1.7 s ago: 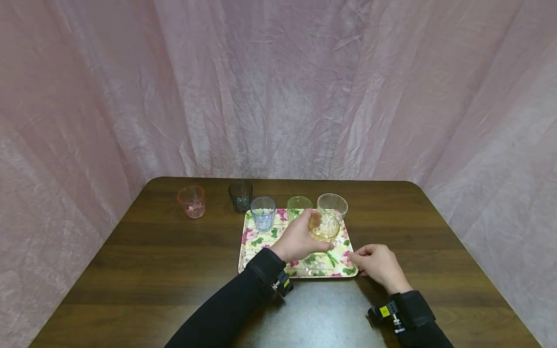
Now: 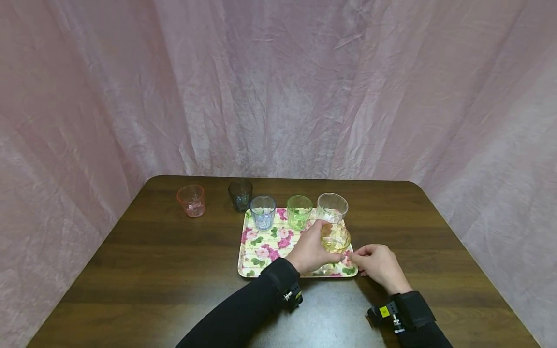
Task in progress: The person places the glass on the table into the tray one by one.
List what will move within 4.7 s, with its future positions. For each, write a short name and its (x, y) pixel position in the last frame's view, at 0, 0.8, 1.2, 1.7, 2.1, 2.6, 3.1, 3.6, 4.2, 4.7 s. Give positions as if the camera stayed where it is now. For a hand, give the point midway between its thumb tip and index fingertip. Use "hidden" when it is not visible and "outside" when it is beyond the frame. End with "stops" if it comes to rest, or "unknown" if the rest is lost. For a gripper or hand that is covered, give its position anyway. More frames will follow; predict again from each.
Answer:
left hand: (335, 241) (333, 239) (329, 236) (322, 229) (315, 224) (302, 215) (282, 202) (261, 193) (244, 188) (233, 187)

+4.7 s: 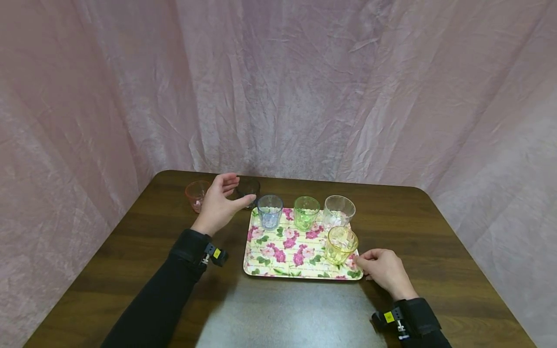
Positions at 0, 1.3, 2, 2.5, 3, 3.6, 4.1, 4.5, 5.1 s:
left hand: (242, 185) (208, 170) (193, 176) (196, 184) (199, 190) (199, 192) (196, 192) (197, 189) (200, 185)

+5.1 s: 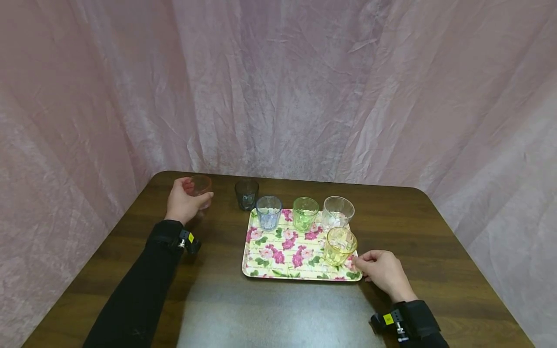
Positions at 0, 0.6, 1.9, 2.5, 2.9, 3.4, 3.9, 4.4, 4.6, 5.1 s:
pink glass: (199, 191) (203, 186) (218, 181) (226, 180) (237, 180) (247, 183) (256, 189) (269, 195) (272, 197) (282, 202)
left hand: (198, 186) (203, 181) (218, 174) (226, 174) (236, 173) (246, 177) (257, 185) (269, 191) (272, 193) (282, 200)

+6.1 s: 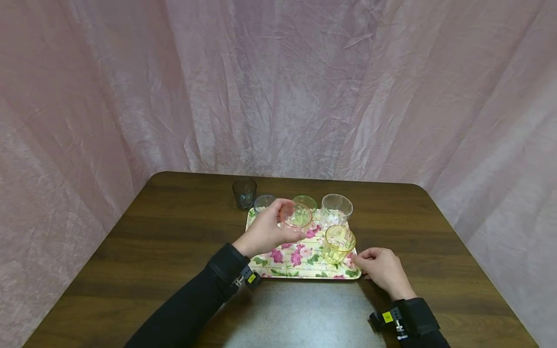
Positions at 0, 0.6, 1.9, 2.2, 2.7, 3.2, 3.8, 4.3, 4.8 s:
pink glass: (295, 219) (299, 230) (303, 239) stops
left hand: (296, 218) (300, 230) (305, 237) (306, 238) (305, 237) (303, 233) (301, 225) (298, 217) (291, 206)

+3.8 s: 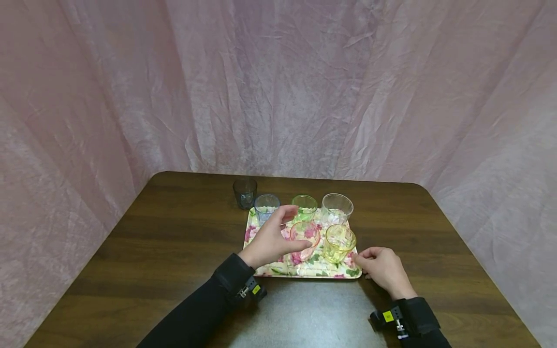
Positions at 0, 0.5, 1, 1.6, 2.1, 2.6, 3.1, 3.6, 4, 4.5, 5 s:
left hand: (301, 224) (297, 216) (291, 206) (275, 191) (257, 178) (245, 170) (236, 166) (233, 168) (234, 173) (238, 179) (241, 184)

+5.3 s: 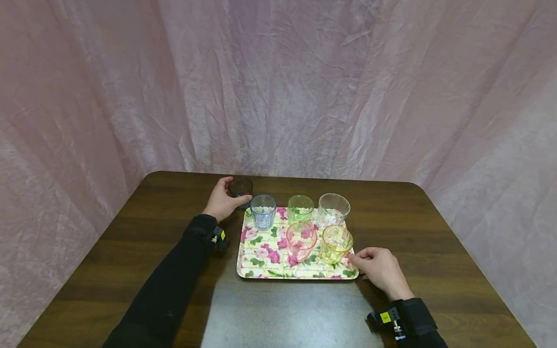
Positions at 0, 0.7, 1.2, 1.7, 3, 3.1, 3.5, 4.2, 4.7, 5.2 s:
dark gray glass: (241, 192) (241, 192) (240, 192) (235, 192) (229, 181) (230, 180) (232, 178) (231, 180) (234, 186) (236, 192)

